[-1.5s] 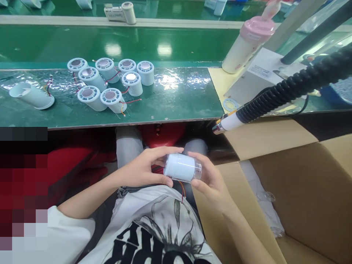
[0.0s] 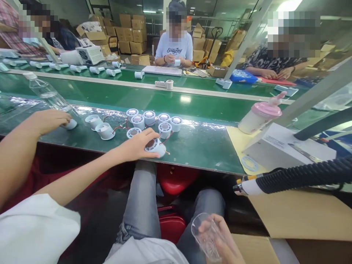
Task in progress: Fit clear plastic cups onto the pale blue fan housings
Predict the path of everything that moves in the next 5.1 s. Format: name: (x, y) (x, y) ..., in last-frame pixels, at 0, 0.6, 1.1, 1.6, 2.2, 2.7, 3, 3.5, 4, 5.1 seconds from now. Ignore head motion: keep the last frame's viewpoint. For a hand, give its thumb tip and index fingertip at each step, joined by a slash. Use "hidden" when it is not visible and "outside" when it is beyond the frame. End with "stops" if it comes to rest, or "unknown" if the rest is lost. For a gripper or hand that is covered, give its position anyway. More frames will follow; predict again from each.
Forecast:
pale blue fan housing: (156, 147) (186, 231) (189, 212) (196, 211) (200, 214) (201, 220) (201, 221) (202, 222) (202, 225) (202, 214)
clear plastic cup: (208, 236) (207, 216) (205, 217) (203, 217) (206, 218) (208, 223) (207, 225) (207, 225) (205, 229) (203, 216)
left hand: (158, 155)/(160, 140) (200, 216)/(200, 227) (194, 210)/(196, 209) (195, 235)/(202, 203) (197, 227)/(202, 198) (192, 244)/(208, 203) (190, 243)/(208, 203) (189, 245)/(209, 206) (188, 245)/(211, 209) (197, 228)/(205, 199)
right hand: (219, 237)/(209, 220) (207, 226)/(193, 206) (198, 224)/(197, 222) (210, 219)/(209, 231) (207, 238)/(205, 210) (211, 244)/(213, 216) (212, 238)/(212, 214) (215, 221)/(211, 215) (216, 212)/(208, 218) (212, 234)/(215, 215)

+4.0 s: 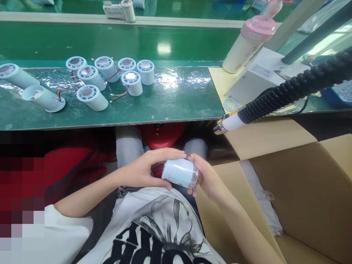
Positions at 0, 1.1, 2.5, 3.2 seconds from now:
pale blue fan housing: (178, 172) (178, 163) (204, 134) (202, 168)
clear plastic cup: (183, 173) (180, 164) (206, 137) (205, 169)
left hand: (169, 189)/(187, 156) (175, 175)/(182, 149) (202, 131)/(202, 114) (187, 182)/(206, 148)
right hand: (192, 158)/(187, 164) (191, 174)/(190, 160) (197, 146)/(215, 134) (210, 185)/(213, 157)

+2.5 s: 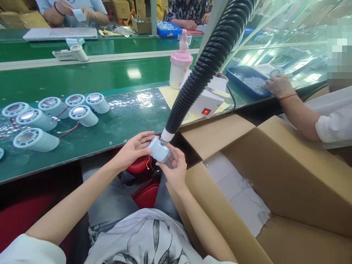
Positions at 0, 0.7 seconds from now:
pale blue fan housing: (159, 150) (150, 187)
clear plastic cup: (162, 153) (153, 188)
left hand: (153, 149)/(155, 133) (138, 208)/(151, 167)
right hand: (157, 163)/(170, 148) (159, 203)/(159, 174)

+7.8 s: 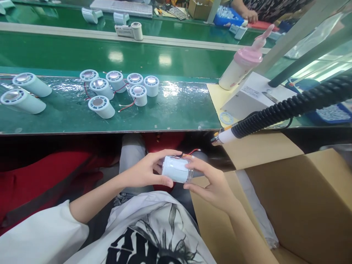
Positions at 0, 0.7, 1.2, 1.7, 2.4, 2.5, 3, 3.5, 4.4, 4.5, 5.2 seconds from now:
pale blue fan housing: (175, 169) (178, 175) (179, 177) (179, 181) (180, 184) (179, 184) (178, 178) (181, 181) (180, 186) (179, 185) (197, 152)
clear plastic cup: (181, 170) (184, 176) (185, 179) (185, 182) (185, 185) (184, 185) (182, 179) (183, 181) (181, 187) (181, 185) (198, 153)
left hand: (174, 188)/(181, 155) (171, 197)/(182, 151) (170, 200)/(183, 153) (170, 203)/(186, 163) (169, 205)/(187, 166) (169, 205)/(187, 167) (174, 195)/(182, 162) (170, 203)/(185, 160) (167, 212)/(182, 160) (168, 208)/(177, 159) (164, 158)/(160, 163)
right hand: (185, 186)/(185, 167) (189, 190)/(188, 167) (193, 186)/(189, 168) (196, 178)/(189, 172) (193, 165)/(181, 188) (192, 164)/(180, 190) (199, 174)/(181, 176) (190, 199)/(189, 168) (184, 208)/(189, 179) (184, 205)/(189, 179) (203, 158)/(206, 150)

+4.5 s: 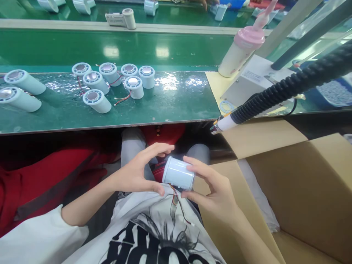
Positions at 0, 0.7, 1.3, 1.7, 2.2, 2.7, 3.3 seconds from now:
pale blue fan housing: (178, 174) (197, 142) (185, 162) (189, 166) (185, 169) (190, 169) (191, 172)
clear plastic cup: (180, 175) (198, 143) (187, 163) (190, 166) (186, 170) (191, 169) (193, 172)
left hand: (167, 196)/(175, 149) (163, 149)/(159, 155) (176, 164)/(181, 145) (177, 184)/(186, 149) (177, 186)/(183, 148) (179, 189)/(185, 154) (182, 182)/(191, 158)
right hand: (183, 194)/(187, 168) (202, 147)/(205, 139) (188, 178)/(194, 161) (197, 187)/(198, 146) (188, 184)/(193, 163) (187, 186)/(198, 156) (205, 162)/(191, 167)

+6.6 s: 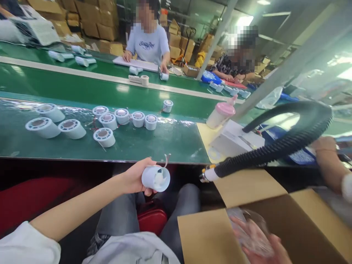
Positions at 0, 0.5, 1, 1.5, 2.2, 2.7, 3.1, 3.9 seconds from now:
pale blue fan housing: (156, 178) (165, 209) (171, 211) (172, 214) (173, 220) (174, 221) (175, 223) (174, 218)
clear plastic cup: (252, 235) (178, 206) (177, 212) (177, 213) (180, 220) (179, 220) (178, 222) (174, 215)
left hand: (159, 164)/(163, 176) (168, 208)/(171, 201) (169, 232)/(179, 197) (169, 227)/(178, 193) (164, 242)/(181, 199) (164, 242)/(182, 200) (162, 242)/(182, 201) (169, 230)/(178, 197)
right hand: (240, 227)/(223, 216) (175, 214)/(172, 204) (184, 204)/(188, 219) (178, 235)/(180, 209) (183, 233)/(184, 207) (186, 214)/(184, 207) (189, 203)/(178, 212) (183, 224)/(183, 206)

